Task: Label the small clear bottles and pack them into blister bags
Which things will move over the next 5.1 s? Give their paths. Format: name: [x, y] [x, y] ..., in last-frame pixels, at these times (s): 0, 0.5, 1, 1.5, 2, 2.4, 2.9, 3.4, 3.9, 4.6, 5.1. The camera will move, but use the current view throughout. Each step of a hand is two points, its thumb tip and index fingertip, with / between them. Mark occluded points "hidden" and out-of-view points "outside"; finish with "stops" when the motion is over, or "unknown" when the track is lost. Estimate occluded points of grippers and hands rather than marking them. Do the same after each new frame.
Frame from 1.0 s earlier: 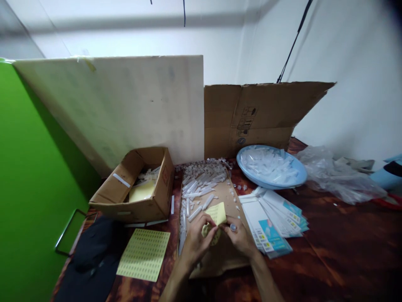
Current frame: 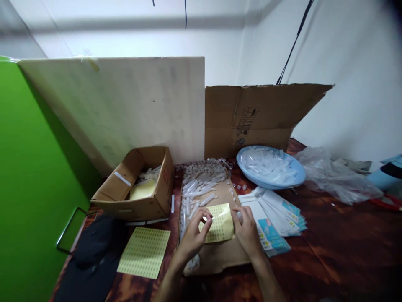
small clear bottle: [239, 217] [221, 223] [221, 222] [233, 223] [273, 223] [281, 219] [241, 200] [212, 220] hidden hidden hidden
white and teal blister bag: [265, 228] [265, 228] [265, 228] [265, 228] [265, 228] [264, 217] [213, 230] [197, 245] [176, 237] [193, 237] [210, 239]
white adhesive backing strip: hidden hidden hidden hidden hidden hidden [220, 193] [217, 207] [183, 198] [204, 198] [212, 200]
left hand: [211, 218]/[212, 223] [218, 223]/[219, 226] [219, 223]/[221, 225] [215, 213]/[216, 210] [253, 199]/[249, 190] [253, 192]/[252, 191] [213, 220]/[208, 224] [200, 222]/[200, 231] [173, 221]/[179, 224] [192, 217]/[195, 225] [208, 219]/[215, 209]
right hand: [231, 211]/[230, 210] [216, 222]/[211, 223] [219, 222]/[216, 228] [231, 222]/[234, 237] [265, 219]/[262, 217] [267, 213]/[266, 217] [247, 194]/[242, 190] [220, 209]/[211, 223] [192, 191]/[192, 190] [207, 204]/[202, 205] [213, 204]/[207, 207]

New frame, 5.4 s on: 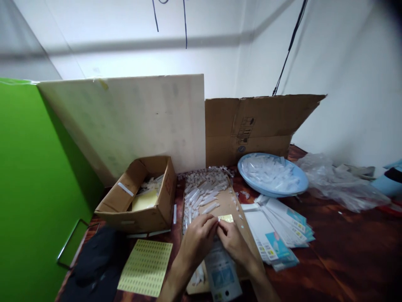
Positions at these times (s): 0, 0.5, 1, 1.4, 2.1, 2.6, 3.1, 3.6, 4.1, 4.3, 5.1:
white and teal blister bag: [221, 268] [225, 260] [226, 253] [202, 231] [210, 220] [209, 208] [212, 213] [216, 213] [212, 217] [215, 219] [216, 222]
white adhesive backing strip: [208, 209] [196, 207] hidden hidden hidden hidden hidden hidden hidden hidden hidden
left hand: [215, 224]/[220, 221] [191, 201]/[193, 203] [125, 209]/[125, 207] [205, 226]/[203, 211] [201, 220]/[199, 214] [203, 231]/[201, 237] [205, 234]/[203, 239] [206, 233]/[205, 237] [210, 232]/[211, 234] [212, 235]/[210, 240] [209, 237]/[210, 245]
right hand: [215, 225]/[211, 233] [219, 219]/[213, 224] [222, 214]/[216, 216] [220, 221]/[205, 215] [219, 220]/[219, 223] [227, 226]/[228, 231] [227, 230]/[231, 239] [229, 226]/[231, 236] [226, 231]/[232, 238] [225, 233]/[225, 222] [228, 233]/[223, 236]

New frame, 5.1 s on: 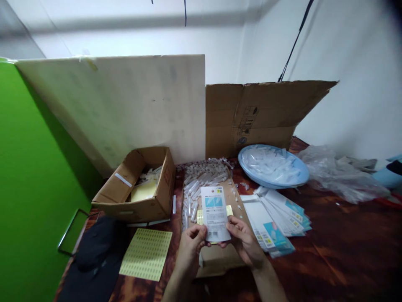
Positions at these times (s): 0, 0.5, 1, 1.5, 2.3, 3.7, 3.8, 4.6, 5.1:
white and teal blister bag: [215, 214] [216, 223] [219, 224] [217, 222] [220, 225] [225, 224] [239, 226] hidden hidden
small clear bottle: hidden hidden hidden hidden hidden hidden hidden [204, 199] [246, 198]
left hand: [208, 228]/[209, 235] [204, 226]/[209, 234] [225, 250]/[222, 241] [217, 239]/[218, 245] [201, 228]/[199, 213] [212, 226]/[216, 237] [199, 220]/[214, 229] [205, 224]/[207, 224] [214, 215]/[215, 206]
right hand: [227, 224]/[222, 226] [227, 225]/[230, 242] [222, 229]/[226, 246] [221, 228]/[224, 246] [232, 228]/[232, 244] [234, 230]/[227, 216] [234, 226]/[226, 213] [207, 199]/[203, 200] [247, 200]/[242, 200]

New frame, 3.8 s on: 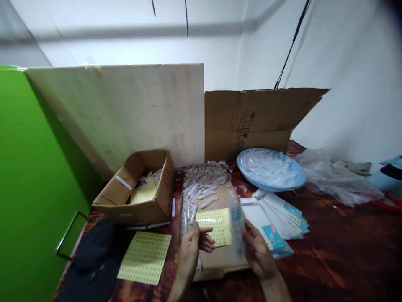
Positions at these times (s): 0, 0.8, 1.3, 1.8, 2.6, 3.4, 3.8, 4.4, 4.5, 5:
yellow sticker sheet: [214, 227] [214, 227] [214, 220] [212, 219] [215, 221] [215, 224] [216, 224] [216, 237] stops
small clear bottle: hidden [203, 202] [244, 201] [230, 220] [229, 224] [229, 225] [229, 220] [220, 224] [220, 223] [224, 226]
left hand: [198, 222]/[213, 231] [204, 227]/[206, 227] [213, 218]/[214, 209] [206, 218]/[209, 210] [212, 220]/[216, 222] [213, 221]/[215, 222] [211, 219]/[213, 222] [219, 223]/[219, 225] [218, 223]/[219, 225] [217, 221]/[213, 218]
right hand: [232, 228]/[225, 215] [206, 202]/[202, 203] [245, 202]/[241, 203] [219, 220]/[214, 219] [216, 222]/[213, 217] [216, 223]/[212, 219] [221, 219]/[220, 213] [220, 226]/[212, 221] [219, 226]/[212, 221] [220, 226]/[219, 231]

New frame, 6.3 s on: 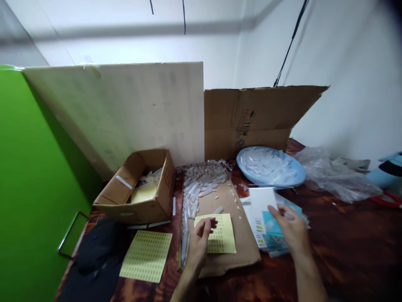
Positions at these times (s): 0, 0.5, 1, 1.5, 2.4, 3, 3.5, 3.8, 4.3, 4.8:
small clear bottle: [286, 214] [232, 202] [210, 238] hidden hidden hidden hidden hidden hidden hidden
white and teal blister bag: [266, 217] [209, 244] [207, 246] [196, 237] [201, 226] [221, 262] [225, 254] [235, 247] [234, 244] [206, 217]
white adhesive backing strip: hidden [216, 202] [220, 206] [212, 206] [213, 210] [214, 212] [206, 209] [148, 182] hidden hidden
left hand: [211, 219]/[216, 220] [203, 226]/[201, 237] [204, 222]/[202, 236] [197, 230]/[194, 227] [198, 219]/[200, 209] [211, 217]/[215, 213] [206, 209]/[209, 212] [143, 180]/[143, 185] [123, 201]/[116, 203] [214, 226]/[210, 209]
right hand: [268, 206]/[269, 209] [235, 200]/[230, 196] [222, 218]/[217, 216] [219, 206]/[219, 205] [225, 207]/[220, 203] [213, 219]/[206, 218] [216, 217]/[209, 220] [228, 210]/[223, 210] [227, 209]/[221, 209] [218, 211]/[210, 207]

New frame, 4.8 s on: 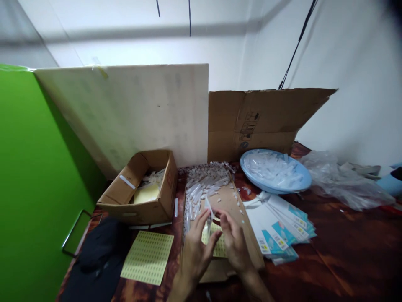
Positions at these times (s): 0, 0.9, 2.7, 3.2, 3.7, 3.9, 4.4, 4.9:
white and teal blister bag: [209, 221] [210, 209] hidden hidden [218, 216] [217, 215] [216, 221] [247, 229]
left hand: [217, 231]/[213, 213] [201, 218]/[201, 221] [156, 240]/[158, 231] unknown
right hand: [222, 216]/[213, 211] [225, 218]/[224, 219] unknown

